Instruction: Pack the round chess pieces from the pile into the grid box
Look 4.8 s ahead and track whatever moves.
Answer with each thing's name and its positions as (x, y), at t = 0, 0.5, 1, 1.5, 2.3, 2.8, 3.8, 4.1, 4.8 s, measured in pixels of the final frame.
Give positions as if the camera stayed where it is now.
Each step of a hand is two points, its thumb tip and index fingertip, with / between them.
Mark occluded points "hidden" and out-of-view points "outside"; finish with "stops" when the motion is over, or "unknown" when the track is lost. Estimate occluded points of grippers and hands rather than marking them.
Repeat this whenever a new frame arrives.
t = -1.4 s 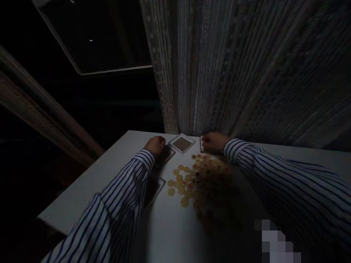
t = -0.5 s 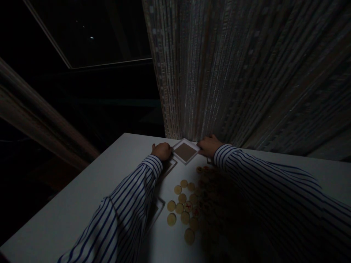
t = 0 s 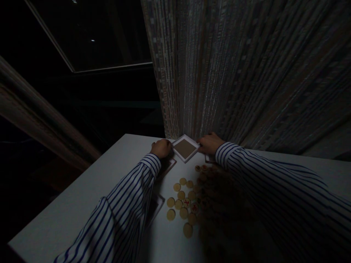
shallow white box with brown base: (185, 148) (191, 146) (206, 149) (230, 161) (282, 191) (304, 211) (293, 220) (292, 221) (292, 225)
left hand: (170, 144)/(171, 148) (173, 141)/(176, 144) (185, 143)/(186, 140) (203, 153)/(203, 148) (253, 182)/(243, 165) (283, 208)/(284, 193) (293, 250)/(281, 216) (290, 250)/(280, 218) (293, 257)/(289, 237)
right hand: (199, 150)/(198, 146) (207, 147)/(206, 144) (230, 154)/(228, 148) (265, 174)/(259, 161) outside/(333, 206) outside outside/(332, 246) outside/(330, 247) outside/(329, 248)

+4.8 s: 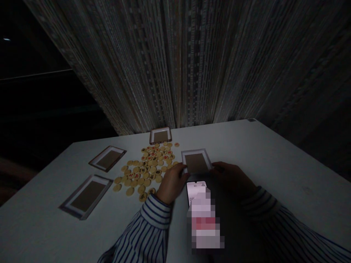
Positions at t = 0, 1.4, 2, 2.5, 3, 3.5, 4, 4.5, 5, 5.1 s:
left hand: (188, 174)/(189, 167) (187, 175)/(190, 169) (182, 168)/(185, 166) (167, 158)/(169, 160) (159, 167)/(161, 167) (154, 173)/(157, 171) (163, 185)/(165, 178) (171, 193)/(172, 185) stops
right hand: (212, 170)/(209, 165) (213, 172)/(210, 168) (217, 166)/(216, 169) (219, 159)/(221, 167) (219, 159)/(217, 157) (190, 162)/(188, 160) (192, 169)/(191, 172) (190, 171)/(190, 175) (188, 178)/(184, 179) (188, 178)/(183, 180)

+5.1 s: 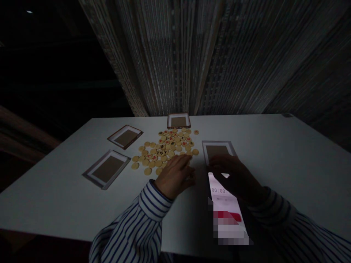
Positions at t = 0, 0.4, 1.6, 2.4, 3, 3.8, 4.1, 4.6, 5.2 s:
round wooden chess piece: hidden hidden hidden (194, 165) (198, 162) (220, 155) hidden hidden hidden
left hand: (193, 181)/(194, 172) (193, 180)/(193, 175) (194, 170)/(196, 161) (193, 169)/(197, 159) (198, 166)/(203, 158) (221, 158)/(225, 154) (220, 158)/(227, 153) (223, 161)/(227, 154) (219, 160)/(224, 155)
right hand: (215, 168)/(209, 169) (214, 168)/(209, 168) (215, 167)/(212, 168) (216, 163)/(214, 165) (217, 161)/(214, 165) (235, 151)/(229, 152) (234, 154)/(226, 153) (236, 159)/(224, 159) (233, 161)/(226, 155)

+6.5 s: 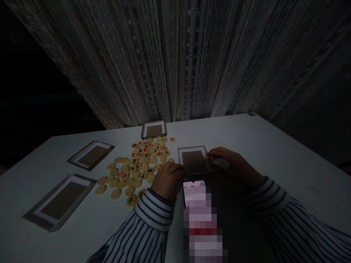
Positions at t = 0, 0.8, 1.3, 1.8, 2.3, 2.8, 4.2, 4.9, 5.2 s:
round wooden chess piece: (210, 158) (208, 165) hidden hidden hidden hidden hidden hidden hidden
right hand: (212, 165)/(206, 157) (210, 168)/(204, 165) (207, 169)/(202, 167) (206, 169)/(201, 170) (208, 168)/(203, 167) (207, 170)/(201, 170) (211, 179)/(201, 172) stops

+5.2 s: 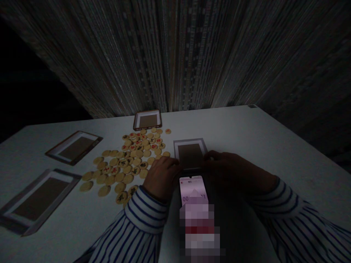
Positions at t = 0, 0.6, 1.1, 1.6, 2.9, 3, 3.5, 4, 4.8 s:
left hand: (180, 171)/(183, 169) (180, 171)/(182, 169) (180, 172)/(183, 168) (180, 172)/(183, 169) (180, 171)/(183, 169) (180, 172)/(183, 168) (177, 166)/(180, 162) (161, 154)/(164, 152) (113, 151)/(115, 151)
right hand: (210, 175)/(199, 167) (211, 174)/(200, 164) (213, 169)/(204, 154) (212, 167)/(206, 160) (212, 166)/(208, 163) (213, 166)/(209, 164) (215, 158)/(213, 160) (212, 152)/(214, 156) (212, 150)/(210, 149)

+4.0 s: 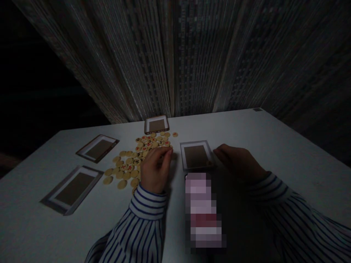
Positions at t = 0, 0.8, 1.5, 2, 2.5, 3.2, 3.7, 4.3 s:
round wooden chess piece with black character: (137, 190) (137, 190) (137, 190) (137, 190) (137, 190) (137, 190) (137, 190) (129, 186)
left hand: (170, 152)/(172, 151) (132, 150)/(133, 150) (116, 152)/(120, 154) (112, 176)/(117, 173) (126, 197)/(134, 186) (134, 198)/(141, 188) (134, 197)/(142, 187) (129, 191)/(132, 182)
right hand: (215, 152)/(218, 156) (215, 150)/(214, 150) (212, 149)/(213, 148) (164, 153)/(164, 154) (155, 169)/(156, 172) (155, 173)/(156, 176) stops

